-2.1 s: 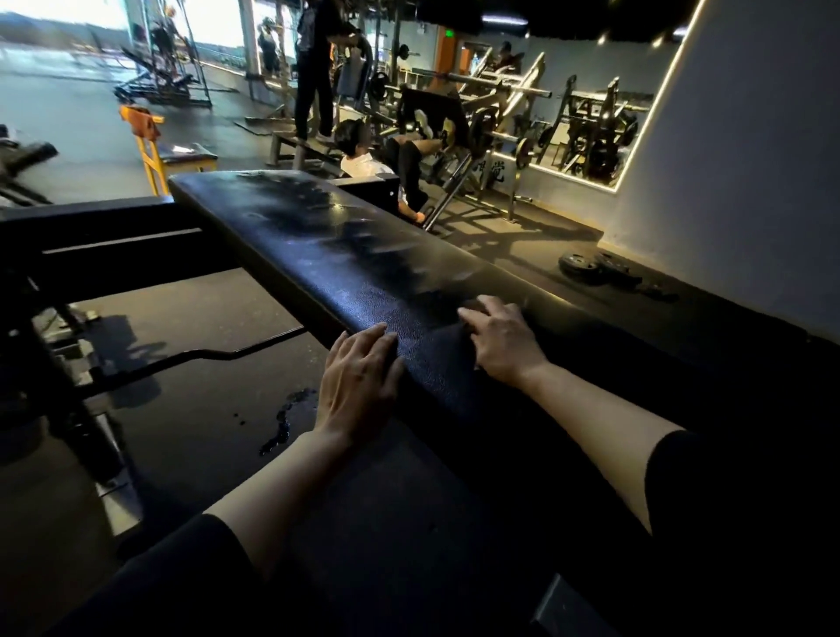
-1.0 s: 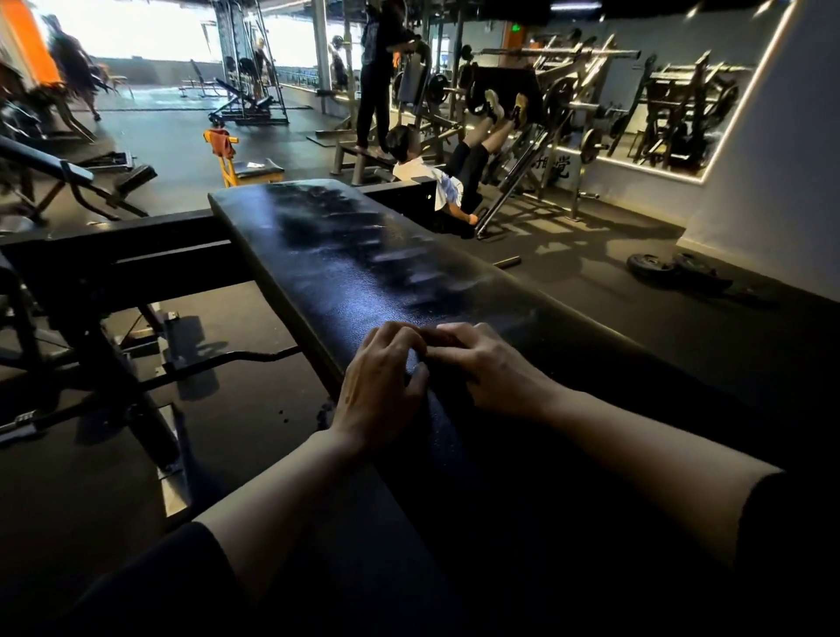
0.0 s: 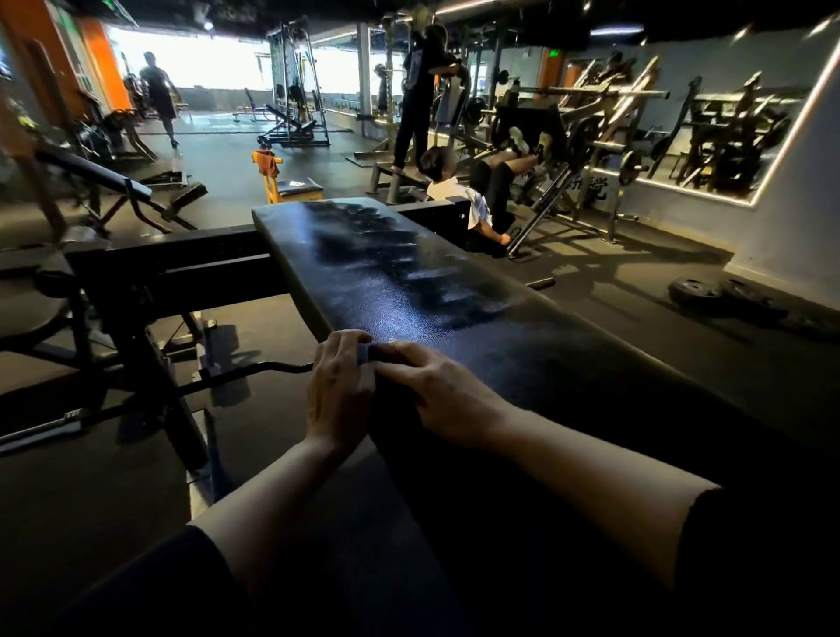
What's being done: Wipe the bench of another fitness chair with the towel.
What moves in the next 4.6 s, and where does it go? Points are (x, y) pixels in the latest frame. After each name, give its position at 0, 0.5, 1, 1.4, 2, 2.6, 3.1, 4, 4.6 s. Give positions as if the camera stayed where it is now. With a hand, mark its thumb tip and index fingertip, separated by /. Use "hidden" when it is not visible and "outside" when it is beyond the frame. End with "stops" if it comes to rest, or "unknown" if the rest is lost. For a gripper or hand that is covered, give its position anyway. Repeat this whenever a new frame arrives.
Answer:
dark reddish-brown towel: (390, 365) (418, 338) (371, 325) (347, 309) (330, 291) (326, 284) (332, 290) (367, 293) (390, 288)
left hand: (365, 359)/(370, 346) (344, 328)/(352, 323) (343, 327)/(342, 317) (324, 322)/(323, 308) (318, 309)/(305, 286) (322, 308)/(309, 283) (321, 308)/(307, 281) (340, 314)/(339, 304) (343, 316)/(344, 311)
right hand: (398, 402)/(368, 368) (408, 334)/(415, 303) (385, 352)/(369, 323) (358, 330)/(342, 307) (331, 307)/(326, 293) (332, 297)/(321, 281) (341, 303)/(328, 285) (374, 308)/(360, 289) (400, 303)/(382, 282)

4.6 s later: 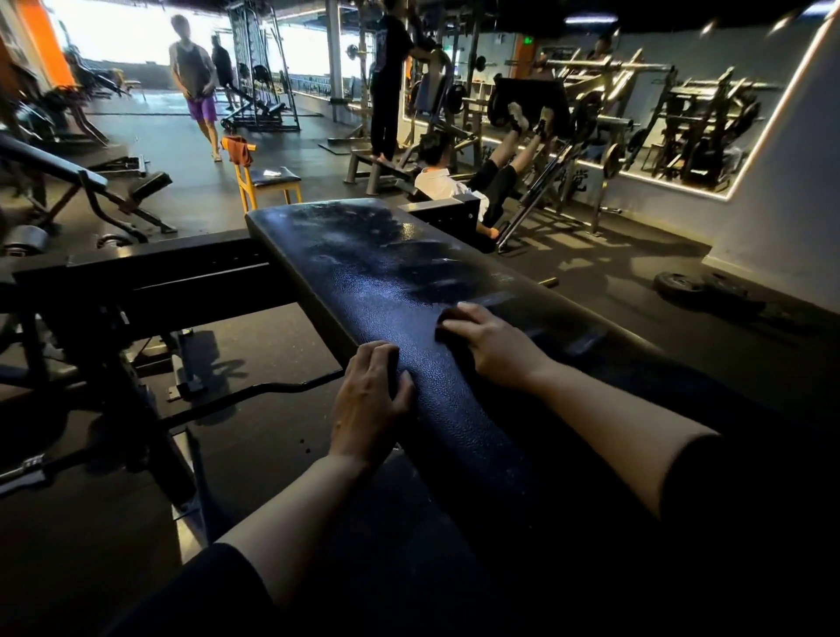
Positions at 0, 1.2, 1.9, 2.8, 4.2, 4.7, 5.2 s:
dark reddish-brown towel: (451, 326) (573, 355) (578, 331) (546, 340) (557, 304) (485, 319) (497, 338)
left hand: (409, 372)/(402, 360) (542, 381)/(537, 354) (542, 385)/(522, 353) (528, 377)/(511, 340) (492, 357)/(477, 332) (490, 358)/(475, 332) (474, 352)/(468, 329)
right hand: (466, 345)/(440, 318) (588, 377)/(559, 348) (590, 353)/(571, 312) (540, 361)/(527, 320) (569, 312)/(546, 290) (483, 331)/(479, 307) (516, 351)/(495, 319)

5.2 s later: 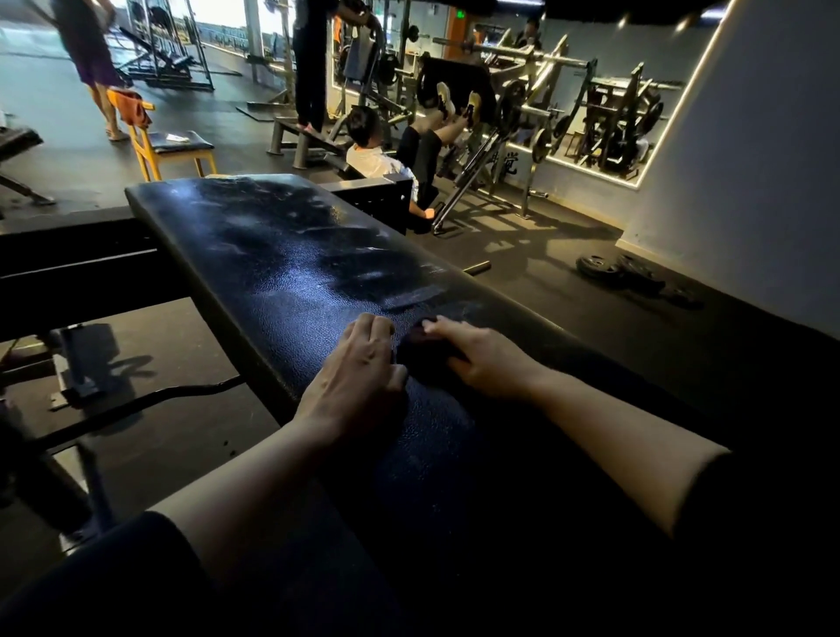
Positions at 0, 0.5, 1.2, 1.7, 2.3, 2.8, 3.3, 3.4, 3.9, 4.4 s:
dark reddish-brown towel: (425, 341) (429, 384) (306, 305) (252, 280) (242, 263) (270, 256) (346, 258) (345, 272) (378, 267) (406, 269)
left hand: (400, 359)/(393, 333) (359, 354)/(376, 329) (279, 326)/(276, 297) (232, 309)/(229, 286) (234, 309)/(225, 284) (246, 292)/(253, 283) (301, 286)/(307, 289) (306, 288)/(313, 290) (329, 289)/(345, 286) (353, 283)/(362, 274)
right hand: (446, 355)/(423, 320) (462, 403)/(420, 365) (302, 316)/(294, 286) (254, 290)/(238, 271) (242, 270)/(224, 255) (269, 264)/(261, 245) (346, 265)/(342, 248) (353, 282)/(343, 265) (385, 279)/(377, 261) (414, 282)/(404, 262)

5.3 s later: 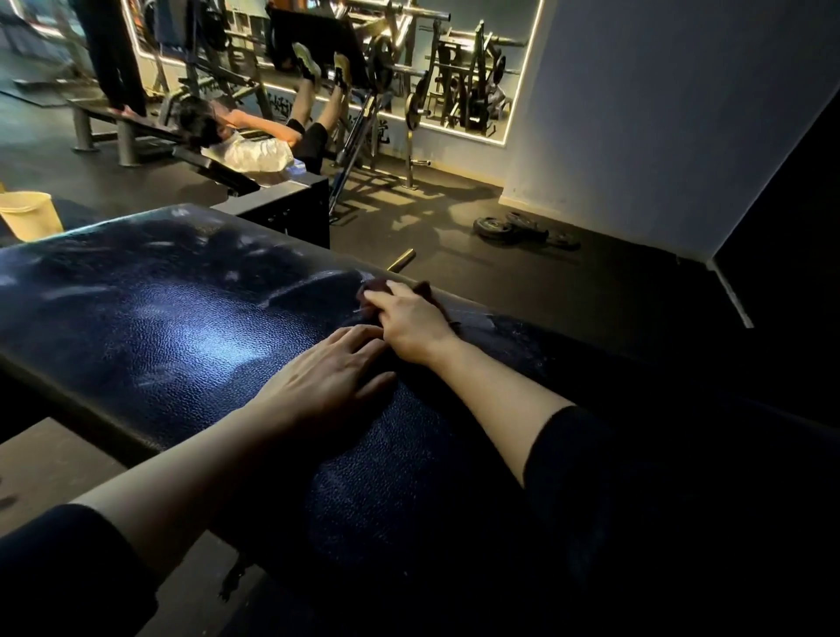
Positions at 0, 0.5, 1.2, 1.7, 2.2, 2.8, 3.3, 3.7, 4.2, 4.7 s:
dark reddish-brown towel: (379, 296) (406, 294) (374, 334) (547, 372) (480, 444) (402, 439) (324, 426) (262, 367) (228, 372) (175, 346)
left hand: (403, 375)/(397, 347) (403, 372)/(383, 346) (359, 370)/(350, 351) (381, 401)/(376, 396) (345, 435)/(340, 431) (291, 431)/(296, 422) (243, 450)/(226, 401) (227, 466)/(217, 407) (173, 435)/(166, 388) (109, 410)/(121, 361)
right hand: (384, 308)/(367, 288) (408, 313)/(397, 291) (358, 361)/(348, 344) (573, 386)/(539, 362) (519, 473)/(462, 443) (423, 483)/(382, 443) (349, 459)/(305, 430) (285, 388)/(254, 368) (247, 401)/(209, 382) (184, 364)/(156, 347)

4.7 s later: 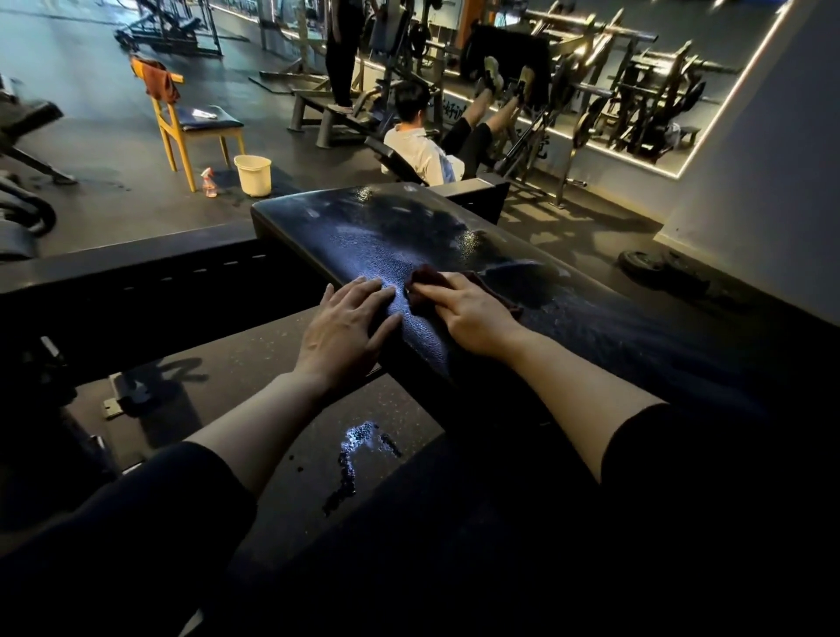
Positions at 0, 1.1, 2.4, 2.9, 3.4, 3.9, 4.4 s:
dark reddish-brown towel: (428, 285) (437, 251) (531, 319) (580, 324) (605, 323) (588, 309) (560, 283)
left hand: (400, 314)/(393, 285) (380, 293)/(375, 271) (515, 313)/(512, 312) (530, 334)/(531, 314) (548, 337)/(537, 318) (551, 337)/(548, 310) (550, 336)/(546, 313)
right hand: (433, 300)/(413, 282) (449, 267)/(428, 252) (534, 334)/(504, 320) (602, 341)/(570, 324) (625, 347)/(593, 323) (607, 320)/(578, 300) (579, 302)/(550, 280)

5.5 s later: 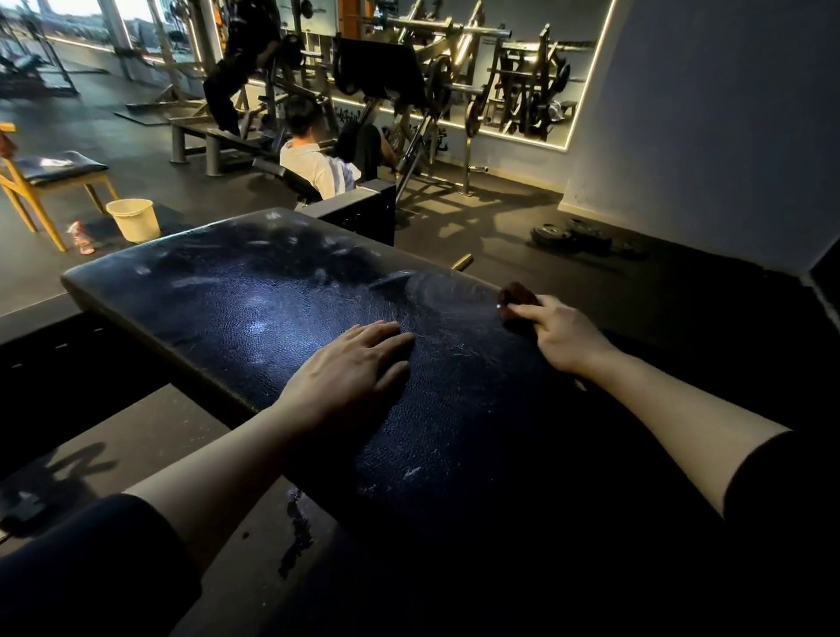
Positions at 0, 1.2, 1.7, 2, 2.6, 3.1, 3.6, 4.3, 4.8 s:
dark reddish-brown towel: (516, 303) (627, 360) (636, 349) (581, 339) (531, 319) (488, 333) (433, 319) (475, 339) (465, 351)
left hand: (412, 358)/(418, 325) (505, 382)/(519, 378) (511, 381)/(521, 372) (498, 364)/(500, 354) (490, 353)/(485, 345) (417, 343)/(412, 337) (421, 380)/(419, 338) (411, 366)/(407, 336) (378, 413)/(378, 361)
right hand: (536, 320)/(504, 303) (626, 388)/(605, 354) (632, 376)/(622, 349) (603, 367)/(570, 333) (551, 347)/(516, 317) (496, 355)/(469, 328) (438, 345)/(419, 321) (501, 362)/(465, 339) (496, 372)/(452, 350)

